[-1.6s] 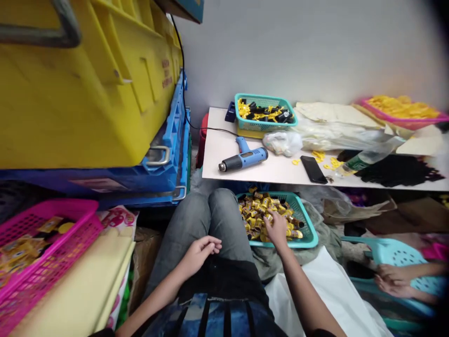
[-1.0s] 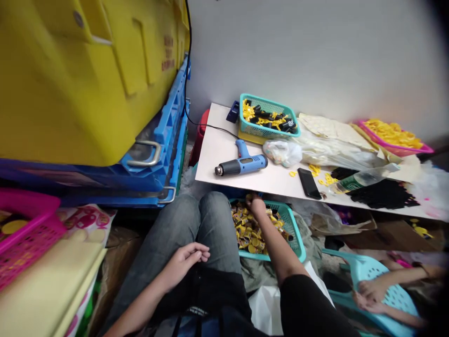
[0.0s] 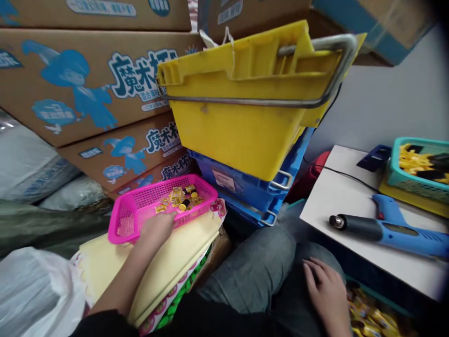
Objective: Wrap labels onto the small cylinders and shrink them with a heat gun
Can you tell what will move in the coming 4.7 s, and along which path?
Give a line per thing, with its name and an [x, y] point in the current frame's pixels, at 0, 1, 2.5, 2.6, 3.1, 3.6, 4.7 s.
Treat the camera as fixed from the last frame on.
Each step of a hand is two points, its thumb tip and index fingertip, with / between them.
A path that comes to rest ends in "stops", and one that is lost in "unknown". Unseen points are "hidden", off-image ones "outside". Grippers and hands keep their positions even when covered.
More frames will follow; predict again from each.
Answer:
pink plastic basket: [163, 206] [233, 286] [251, 267] stops
black cylinder with yellow cap: hidden hidden [296, 289] [290, 278] [282, 283] [293, 293] [287, 277]
yellow printed label sleeve: hidden hidden [278, 268] [271, 258] hidden hidden hidden
yellow printed label sleeve: hidden hidden hidden hidden hidden [251, 255] [267, 265]
left hand: [171, 221]/[176, 216] outside [275, 261]/[268, 246] [273, 263]/[265, 250] [253, 245]/[254, 240] [256, 245]/[253, 247] [263, 259]/[259, 242]
right hand: [303, 270]/[303, 264] [262, 316]/[256, 298] [291, 269]/[281, 266] [277, 266]/[275, 272] [279, 284]/[271, 265] [290, 276]/[282, 271] [271, 263]/[272, 277]

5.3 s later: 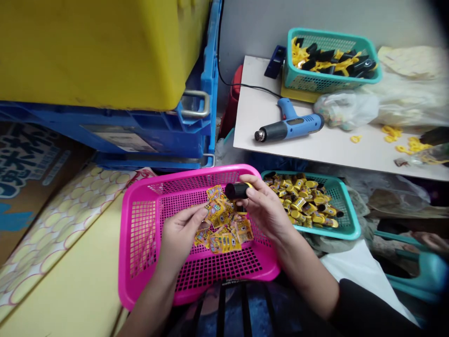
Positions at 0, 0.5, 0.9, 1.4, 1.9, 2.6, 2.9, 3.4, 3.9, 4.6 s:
black cylinder with yellow cap: [238, 191] [228, 207] [225, 220] [224, 225] [218, 220] hidden hidden hidden hidden hidden
black cylinder with yellow cap: [233, 193] [233, 193] [233, 193] [233, 193] [233, 193] [234, 195] [227, 192] [259, 211] [247, 222] [238, 204]
yellow printed label sleeve: [215, 211] [217, 214] [212, 224] [212, 228] [207, 228] hidden hidden hidden hidden hidden
yellow printed label sleeve: hidden hidden hidden hidden hidden hidden hidden [215, 206] [221, 215] [217, 213]
left hand: [208, 209]/[206, 204] [213, 213]/[213, 204] [226, 228]/[222, 213] [228, 236]/[222, 218] [222, 229]/[223, 216] [219, 215]/[220, 207] [214, 224]/[218, 228] [211, 210]/[216, 209] [209, 225]/[218, 222] [205, 215]/[205, 206]
right hand: [244, 193]/[239, 183] [227, 217]/[226, 201] [229, 210]/[211, 208] [232, 219]/[212, 213] [225, 224]/[211, 212] [238, 201]/[239, 197] [232, 198]/[225, 190] [256, 194]/[247, 201] [223, 226]/[226, 229] [247, 206]/[240, 193]

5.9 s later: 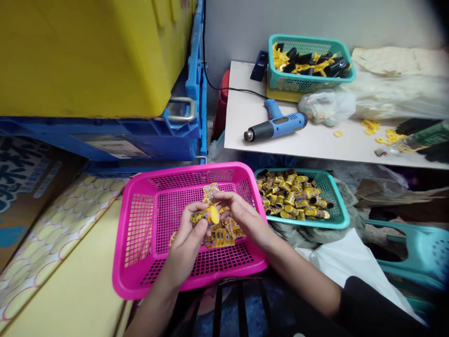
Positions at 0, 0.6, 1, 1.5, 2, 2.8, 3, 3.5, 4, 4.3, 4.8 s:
black cylinder with yellow cap: [237, 203] [237, 203] [240, 200] [243, 196] [244, 202] [233, 211] [232, 211] [236, 194] [223, 205] [224, 210] [223, 215]
yellow printed label sleeve: hidden hidden hidden hidden [202, 207] [210, 208] [212, 210] [208, 206] [205, 216] [209, 216] [208, 220]
left hand: [207, 220]/[206, 208] [211, 215]/[210, 200] [212, 220]/[216, 220] [212, 216]/[211, 215] [199, 210]/[204, 206] [201, 215]/[199, 203] [209, 208]/[199, 195] [199, 207]/[200, 200] [199, 210]/[201, 202] [205, 212]/[206, 204] [220, 225]/[217, 210]
right hand: [227, 208]/[213, 200] [328, 199]/[336, 185] [233, 205]/[231, 204] [242, 189]/[235, 196] [236, 198]/[234, 197] [213, 210]/[217, 216] [214, 208]/[215, 216] [239, 198]/[231, 182] [228, 213]/[227, 194] [227, 224]/[226, 201] [230, 205]/[213, 204]

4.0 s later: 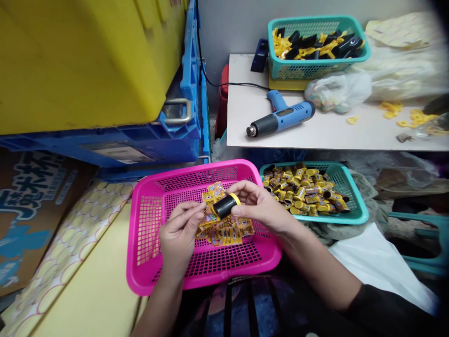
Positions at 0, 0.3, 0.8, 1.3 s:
black cylinder with yellow cap: [226, 206] [227, 211] [226, 216] [225, 221]
left hand: [202, 212]/[203, 204] [208, 213]/[209, 206] [224, 226]/[220, 211] [229, 231]/[223, 215]
right hand: [230, 214]/[230, 195] [230, 225]/[229, 201] [232, 206]/[216, 205] [230, 215]/[214, 211]

